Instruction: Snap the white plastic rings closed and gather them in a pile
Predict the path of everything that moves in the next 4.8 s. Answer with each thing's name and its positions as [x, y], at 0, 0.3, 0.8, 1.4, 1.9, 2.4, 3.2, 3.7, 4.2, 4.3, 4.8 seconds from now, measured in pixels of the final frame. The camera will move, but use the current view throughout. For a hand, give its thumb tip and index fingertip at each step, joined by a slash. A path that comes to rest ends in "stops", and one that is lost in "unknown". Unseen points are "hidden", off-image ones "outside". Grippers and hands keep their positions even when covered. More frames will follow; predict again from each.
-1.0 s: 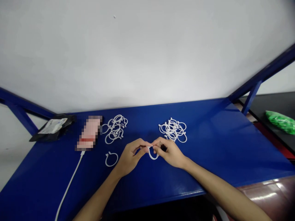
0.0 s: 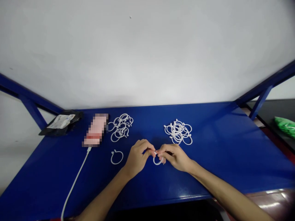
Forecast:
white plastic ring: [158, 158] [161, 142] hidden hidden hidden hidden hidden hidden hidden hidden hidden
white plastic ring: [117, 157] [117, 157] [122, 158] [160, 149] [160, 159] [180, 128] hidden hidden hidden hidden hidden
white plastic ring: hidden hidden hidden hidden hidden hidden [143, 135] [158, 151] [157, 157] [158, 155] [179, 128]
left hand: [152, 147]/[153, 154] [149, 142]/[149, 138] [119, 153]/[120, 152] [156, 146]/[155, 144] [158, 150]/[155, 149] [135, 130]/[133, 122] [139, 133]/[139, 133] [154, 146]/[155, 145] [154, 147]/[152, 149] [155, 146]/[152, 146] [140, 139]/[141, 139]
right hand: [160, 154]/[158, 157] [164, 141]/[160, 140] [180, 126]/[179, 121] [161, 145]/[159, 143] [160, 154]/[158, 156] [180, 128]/[177, 128] [170, 136]/[167, 132] [160, 147]/[156, 145] [158, 154]/[155, 155] [160, 151]/[157, 151] [178, 127]/[176, 122]

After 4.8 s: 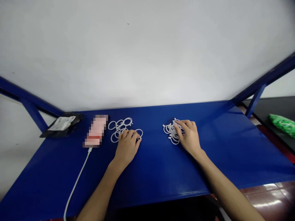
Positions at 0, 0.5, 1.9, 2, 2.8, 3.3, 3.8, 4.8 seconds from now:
white plastic ring: [138, 133] [155, 149] [157, 155] [157, 154] hidden hidden hidden hidden
white plastic ring: hidden hidden hidden hidden [137, 126] [158, 142] [156, 153] [186, 139]
white plastic ring: hidden [128, 121] [128, 121] [128, 121] [133, 124] [134, 125] [134, 125] [137, 128]
left hand: [140, 139]/[140, 139] [155, 148]/[156, 147] [155, 149]/[151, 147] [156, 150]/[152, 144] [137, 132]/[138, 130] [155, 148]/[160, 147] [152, 142]/[150, 149] [135, 134]/[136, 132]
right hand: [176, 126]/[175, 122] [160, 147]/[155, 142] [158, 151]/[156, 153] [158, 152]/[155, 153] [183, 123]/[180, 120] [161, 142]/[158, 138] [158, 150]/[156, 151] [187, 135]/[184, 133]

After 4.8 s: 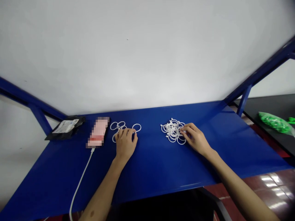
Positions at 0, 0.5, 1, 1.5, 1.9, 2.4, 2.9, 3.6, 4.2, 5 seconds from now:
white plastic ring: [136, 128] [148, 134] [152, 148] [157, 144] [182, 138] hidden hidden hidden hidden hidden
white plastic ring: hidden hidden hidden hidden hidden [122, 139] [142, 138] [148, 144] [149, 152] [175, 126]
white plastic ring: hidden hidden hidden hidden [124, 129] [128, 134] stops
left hand: [135, 134]/[136, 132] [144, 139]/[146, 139] [150, 143]/[149, 142] [146, 140]/[146, 137] [125, 138]/[125, 134] [126, 142]/[125, 140] [139, 141]/[140, 139] [146, 140]/[144, 142] [148, 145]/[142, 145] [131, 138]/[132, 136]
right hand: [182, 132]/[180, 131] [153, 140]/[150, 136] [154, 144]/[152, 144] [157, 141]/[155, 141] [180, 136]/[175, 133] [177, 136]/[173, 133] [147, 144]/[145, 136] [148, 148]/[147, 140] [148, 147]/[147, 149] [173, 126]/[171, 126]

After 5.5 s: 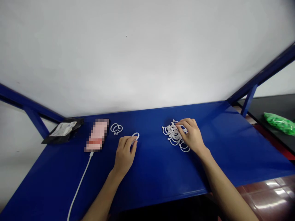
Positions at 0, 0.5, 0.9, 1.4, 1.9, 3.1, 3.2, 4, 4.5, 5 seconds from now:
white plastic ring: [135, 137] [150, 143] [152, 145] [153, 156] [176, 128] hidden hidden hidden hidden hidden
white plastic ring: [126, 141] [126, 141] [126, 141] [126, 141] [130, 141] [154, 150] [154, 152] [179, 127] hidden hidden
white plastic ring: [122, 150] [122, 150] [122, 150] [122, 150] [122, 150] [122, 150] [122, 150] [125, 146] [131, 147] [149, 149]
left hand: [135, 141]/[137, 137] [149, 150]/[151, 150] [144, 148]/[151, 149] [146, 147]/[147, 147] [136, 141]/[132, 136] [149, 151]/[149, 147] [151, 151]/[149, 148] [127, 142]/[128, 138] [129, 143]/[130, 143] [144, 146]/[143, 151]
right hand: [178, 126]/[176, 126] [153, 149]/[151, 142] [155, 147]/[153, 141] [152, 153]/[152, 156] [174, 127]/[172, 125] [153, 149]/[149, 146] [153, 148]/[151, 148] [177, 124]/[174, 122] [179, 125]/[176, 122] [152, 151]/[150, 143]

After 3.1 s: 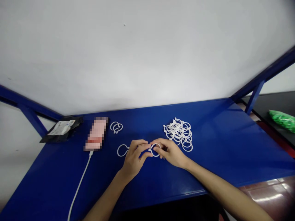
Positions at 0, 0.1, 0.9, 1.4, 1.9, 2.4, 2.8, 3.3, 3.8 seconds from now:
white plastic ring: [155, 150] [155, 152] [182, 126] hidden hidden hidden hidden hidden hidden
white plastic ring: [123, 150] [123, 150] [125, 145] [131, 146] [150, 149] [154, 159] [156, 153] [188, 126] hidden
pair of white plastic rings: [116, 127] [116, 127] [116, 127] [116, 127] [116, 127] [116, 127] [116, 127] [119, 127] [127, 131]
left hand: [150, 151]/[150, 147] [152, 151]/[150, 147] [128, 141]/[128, 136] [129, 142]/[130, 142] [145, 145]/[144, 151] [151, 148]/[145, 153] [151, 147]/[148, 151] [125, 135]/[125, 132] [131, 137]/[133, 136]
right hand: [154, 148]/[150, 145] [154, 148]/[152, 148] [179, 123]/[176, 121] [181, 123]/[178, 120] [153, 150]/[151, 142] [153, 152]/[152, 155] [154, 150]/[153, 151] [189, 123]/[186, 124] [186, 121]/[183, 119]

